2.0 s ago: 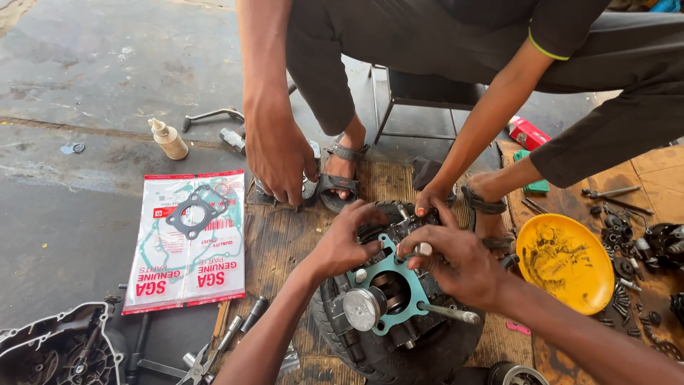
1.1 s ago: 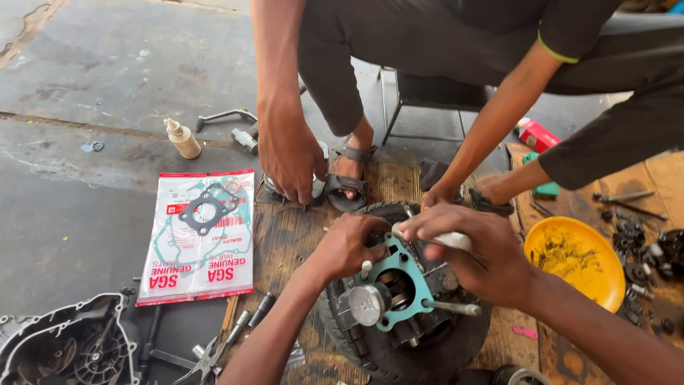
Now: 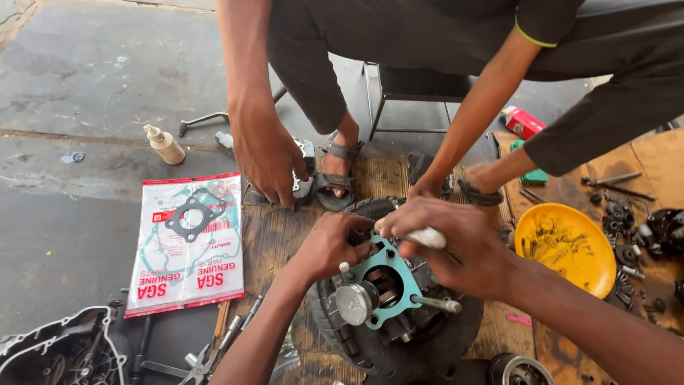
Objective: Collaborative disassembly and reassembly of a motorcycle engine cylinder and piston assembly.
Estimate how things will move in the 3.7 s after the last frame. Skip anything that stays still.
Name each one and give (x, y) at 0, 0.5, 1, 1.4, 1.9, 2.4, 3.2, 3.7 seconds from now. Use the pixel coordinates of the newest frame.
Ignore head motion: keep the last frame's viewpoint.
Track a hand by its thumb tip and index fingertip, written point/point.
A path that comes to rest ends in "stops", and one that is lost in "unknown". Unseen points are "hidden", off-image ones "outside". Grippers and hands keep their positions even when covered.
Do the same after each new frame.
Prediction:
long steel stud bolt: (413, 234) (409, 246) (400, 244) (387, 238) (382, 240) (377, 237) (394, 238) (407, 238)
right hand: (396, 250)/(398, 234) (406, 259)/(395, 251) (408, 253)/(391, 250) (390, 256)/(381, 227) (389, 257)/(396, 239) (402, 256)/(384, 249) (407, 251)/(395, 242) (417, 245)/(420, 253)

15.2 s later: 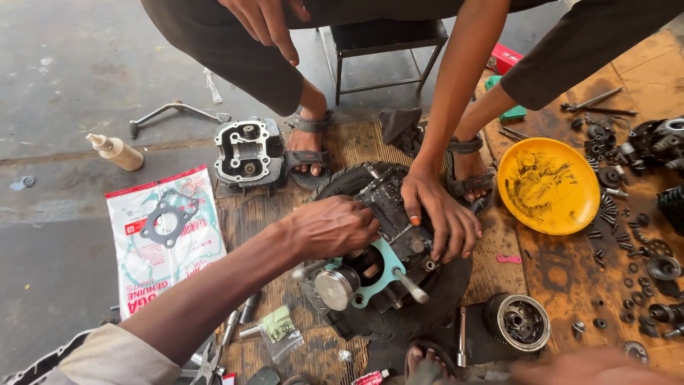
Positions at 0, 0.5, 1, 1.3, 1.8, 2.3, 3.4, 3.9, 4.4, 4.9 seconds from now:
steel-headed hammer: hidden hidden hidden (426, 220) (414, 181) (400, 207) (532, 251) hidden hidden hidden
silver piston: (336, 288) (336, 288) (336, 288) (336, 288) (336, 288) (336, 288) (336, 288) (336, 288) (339, 282) (345, 264)
left hand: (367, 237)/(354, 226) (349, 188)/(335, 181) (355, 247)/(347, 200) (356, 246)/(343, 199) (362, 243)/(346, 195) (362, 242)/(344, 195) (372, 227)/(366, 215) (318, 270)/(313, 249) (337, 281)/(332, 269) (307, 267)/(309, 254)

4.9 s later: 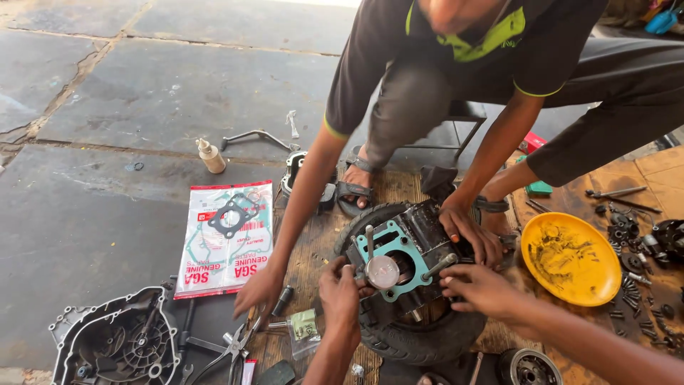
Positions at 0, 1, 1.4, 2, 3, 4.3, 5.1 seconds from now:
left hand: (351, 267)/(352, 259) (364, 270)/(366, 262) (365, 266)/(365, 262) (371, 257)/(371, 263) (368, 256)/(369, 261) (372, 252)/(374, 256) (374, 255)/(375, 258)
right hand: (445, 280)/(440, 282) (442, 280)/(436, 288) (440, 281)/(436, 286) (443, 282)/(439, 273) (412, 264)/(417, 239) (420, 248)/(423, 254) (418, 250)/(424, 257)

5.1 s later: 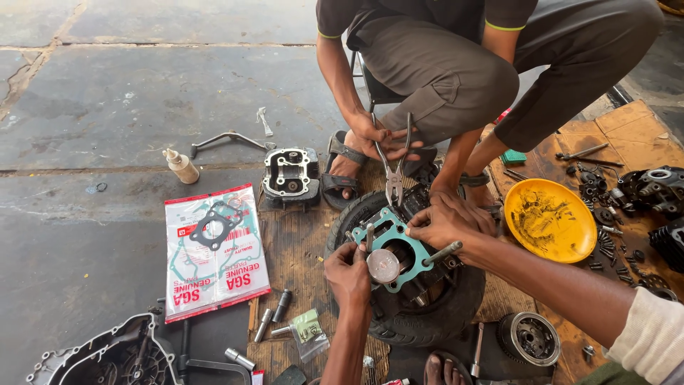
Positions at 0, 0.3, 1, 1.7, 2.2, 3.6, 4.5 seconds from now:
teal cylinder base gasket: (392, 249) (391, 246) (391, 248) (389, 244) (390, 243) (393, 238) (400, 224)
silver piston: (383, 265) (383, 265) (383, 265) (392, 253) (396, 249) (403, 246) (403, 246)
left hand: (362, 244)/(364, 247) (359, 243)/(363, 247) (363, 247)/(363, 252) (361, 252)/(362, 251) (372, 256)/(358, 247) (366, 246)/(364, 236) (359, 248)/(362, 241)
right hand: (405, 231)/(411, 238) (407, 230)/(410, 234) (412, 241)/(418, 239) (412, 243)/(414, 241) (411, 244)/(412, 245) (417, 229)/(412, 235) (429, 218)/(420, 221)

